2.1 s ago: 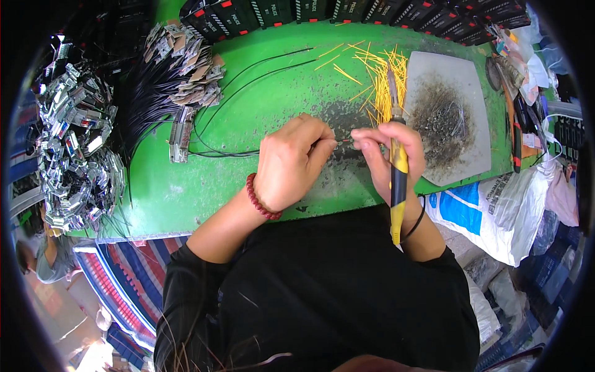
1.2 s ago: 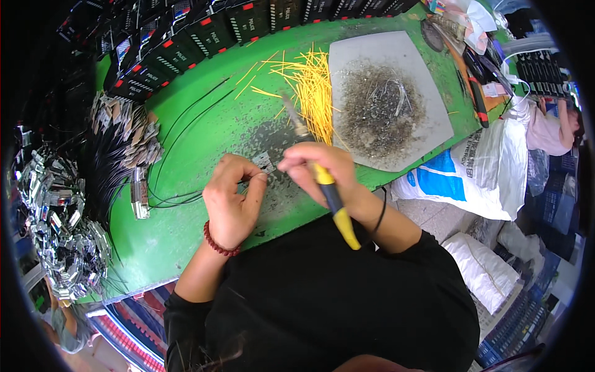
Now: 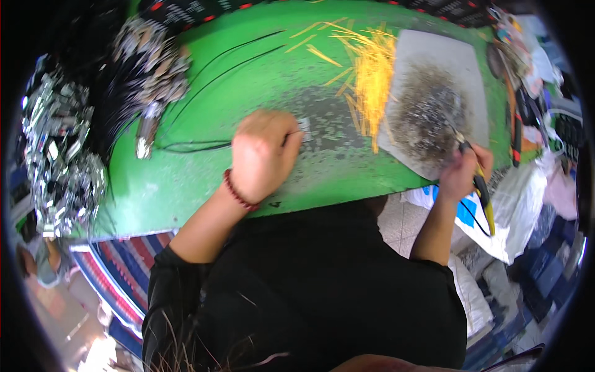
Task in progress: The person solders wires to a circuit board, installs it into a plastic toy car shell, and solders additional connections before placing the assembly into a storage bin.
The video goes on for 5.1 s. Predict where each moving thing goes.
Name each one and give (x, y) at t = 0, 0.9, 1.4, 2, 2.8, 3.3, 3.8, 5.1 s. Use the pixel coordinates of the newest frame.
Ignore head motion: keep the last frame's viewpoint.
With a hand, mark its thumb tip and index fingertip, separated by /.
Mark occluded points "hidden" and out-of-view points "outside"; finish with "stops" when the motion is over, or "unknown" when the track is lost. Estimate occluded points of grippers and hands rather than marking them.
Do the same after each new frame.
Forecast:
yellow and black soldering iron: (474, 169) (379, 170) (380, 171) (377, 170) (387, 176) (380, 173) (380, 164) (363, 145)
chrome light piece with black wires: (165, 142) (165, 142) (165, 142) (165, 142) (165, 142) (148, 137) (153, 135) (159, 152)
left hand: (297, 135)/(292, 133) (295, 129)/(291, 132) (295, 131)/(291, 132) (297, 127)/(291, 129) (294, 129)/(289, 130) (231, 40)/(223, 39) (253, 76)/(245, 76) (289, 134)/(283, 131)
right hand: (466, 149)/(469, 145) (355, 158)/(365, 149) (359, 160)/(368, 151) (353, 159)/(363, 150) (365, 166)/(377, 154) (358, 166)/(368, 151) (354, 145)/(359, 123) (317, 130)/(339, 103)

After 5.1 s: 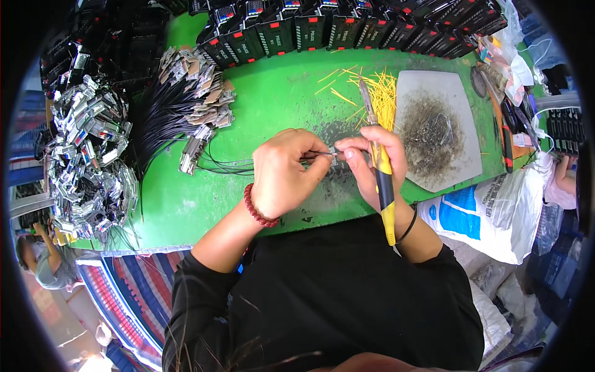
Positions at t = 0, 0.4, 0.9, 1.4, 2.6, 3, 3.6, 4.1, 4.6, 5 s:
yellow and black soldering iron: (380, 162) (369, 156) (375, 160) (338, 168) (459, 187) (459, 174) (454, 184) (396, 200) stops
left hand: (325, 156)/(320, 154) (323, 160)/(319, 156) (321, 161)/(317, 158) (313, 165)/(307, 162) (319, 167)/(317, 165) (315, 170)/(313, 168) (315, 168)/(313, 168) (321, 168)/(317, 167) stops
right hand: (346, 152)/(362, 131) (334, 158)/(341, 133) (342, 155)/(346, 131) (334, 167)/(317, 158) (455, 175)/(455, 163) (445, 157)/(451, 153) (444, 170)/(448, 166) (377, 194)/(382, 186) (370, 192)/(377, 184) (376, 194)/(383, 185)

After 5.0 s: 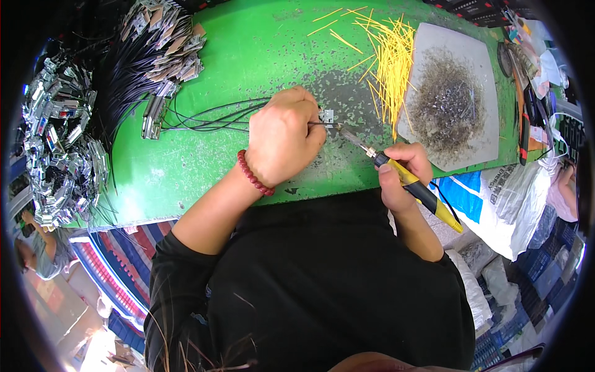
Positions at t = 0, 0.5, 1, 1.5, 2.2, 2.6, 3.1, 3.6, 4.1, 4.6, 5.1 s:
yellow and black soldering iron: (400, 173) (398, 170) (406, 173) (404, 167) (407, 161) (380, 136) (368, 136) (373, 136) (367, 131) (393, 138) (408, 163)
right hand: (380, 165)/(389, 155) (377, 162)/(385, 151) (388, 163)/(395, 154) (385, 158)/(392, 149) (389, 152)/(397, 141) (349, 121)/(353, 95) (340, 119)/(340, 97) (342, 119)/(348, 97) (338, 115)/(341, 92) (364, 116)/(367, 93) (386, 153)/(397, 141)

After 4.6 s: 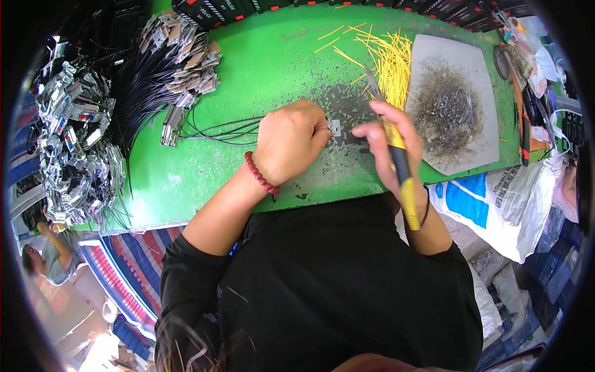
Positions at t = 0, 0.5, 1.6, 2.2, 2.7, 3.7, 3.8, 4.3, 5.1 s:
yellow and black soldering iron: (395, 144) (411, 168) (407, 169) (406, 166) (401, 166) (393, 167) (397, 170) (410, 154) (485, 30)
black plastic toy car shell: hidden hidden hidden hidden hidden outside outside hidden (340, 75)
left hand: (324, 130)/(317, 131) (324, 130)/(316, 133) (324, 131)/(316, 133) (321, 125)/(314, 125) (324, 125)/(314, 128) (316, 129)/(309, 130) (319, 135)/(312, 133) outside (203, 184)/(220, 154)
right hand: (368, 125)/(370, 104) (390, 159)/(400, 148) (388, 162)/(395, 152) (385, 158)/(393, 150) (377, 158)/(386, 150) (366, 145)/(370, 132) (371, 148)/(376, 138) (394, 135)/(396, 121) (445, 15)/outside

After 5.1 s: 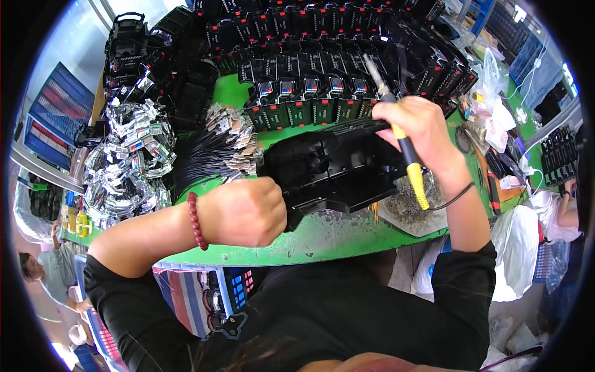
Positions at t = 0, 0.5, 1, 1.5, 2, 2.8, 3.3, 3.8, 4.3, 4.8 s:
yellow and black soldering iron: (400, 132) (380, 179) (368, 138) (364, 205) (368, 211) (367, 212) (368, 211) (367, 213) (364, 213) (375, 209)
black plastic toy car shell: (335, 169) (325, 188) (325, 161) stops
left hand: (258, 218)/(271, 204) (312, 189)/(316, 184) (333, 195)/(332, 192) (334, 206)/(333, 202) (330, 202)/(329, 201) (332, 203)/(330, 202) (330, 203)/(330, 202) (329, 202)/(329, 201) (331, 202)/(330, 202) (334, 200)/(332, 200)
right hand: (382, 131)/(382, 117) (370, 175)/(369, 169) (362, 137)/(358, 132) (343, 201)/(350, 187) (349, 203)/(354, 194) (348, 204)/(352, 195) (349, 203)/(355, 193) (348, 206)/(353, 196) (346, 209)/(349, 200) (355, 201)/(355, 192)

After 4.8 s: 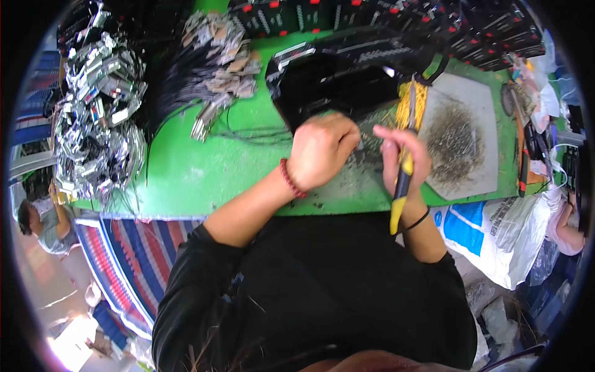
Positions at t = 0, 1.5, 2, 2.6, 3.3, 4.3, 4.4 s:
yellow and black soldering iron: (406, 160) (370, 153) (481, 196) (474, 185) (409, 183) stops
left hand: (352, 137)/(349, 137) (344, 141)/(340, 141) stops
right hand: (380, 143)/(383, 133) (357, 154)/(358, 128) (475, 176)/(474, 165) (463, 168)/(467, 164) (389, 172)/(397, 167) stops

